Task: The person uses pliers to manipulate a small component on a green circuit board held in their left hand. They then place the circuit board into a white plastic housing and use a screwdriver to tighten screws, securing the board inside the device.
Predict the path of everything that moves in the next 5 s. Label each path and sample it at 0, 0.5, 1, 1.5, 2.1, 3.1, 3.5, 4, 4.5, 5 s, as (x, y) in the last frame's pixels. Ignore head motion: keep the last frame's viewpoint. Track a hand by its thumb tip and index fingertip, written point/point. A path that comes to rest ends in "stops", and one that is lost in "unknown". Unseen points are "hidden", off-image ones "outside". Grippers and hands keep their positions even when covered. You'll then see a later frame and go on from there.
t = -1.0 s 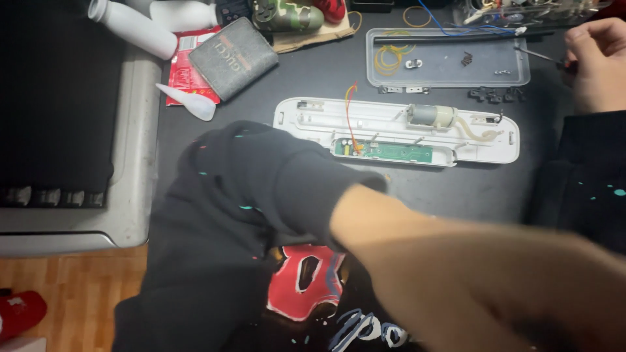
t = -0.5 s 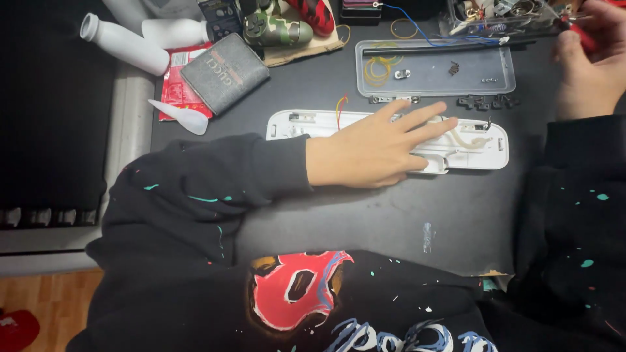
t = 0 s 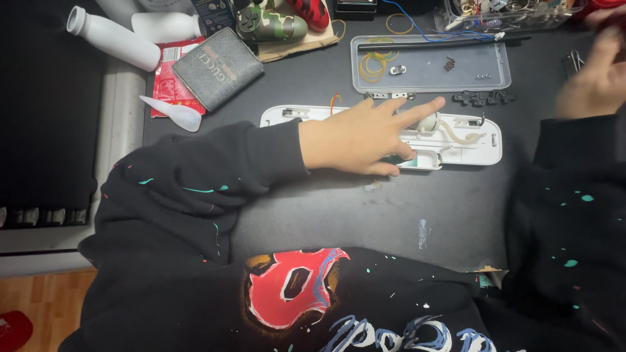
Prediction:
red-handled screwdriver: (550, 53) (537, 78) (548, 77) (519, 90) (476, 110) (450, 127) (443, 129) (446, 126) (433, 120) (434, 113)
white plastic housing with green circuit board: (381, 137) (381, 137) (378, 135) (368, 134) (356, 126) (354, 126) stops
left hand: (396, 174)/(404, 161) (384, 173)/(387, 158) (385, 167)/(387, 158) (380, 167)/(382, 157) (361, 163)/(372, 149) (356, 160)/(370, 145) stops
right hand: (618, 25)/(597, 17) (492, 70)/(497, 68) (516, 66)/(518, 64) (492, 65)/(498, 73) (452, 84)/(459, 89) (403, 126)/(408, 123) (395, 132)/(403, 133) (400, 126)/(411, 128) (388, 147)/(403, 143) (386, 146)/(403, 140)

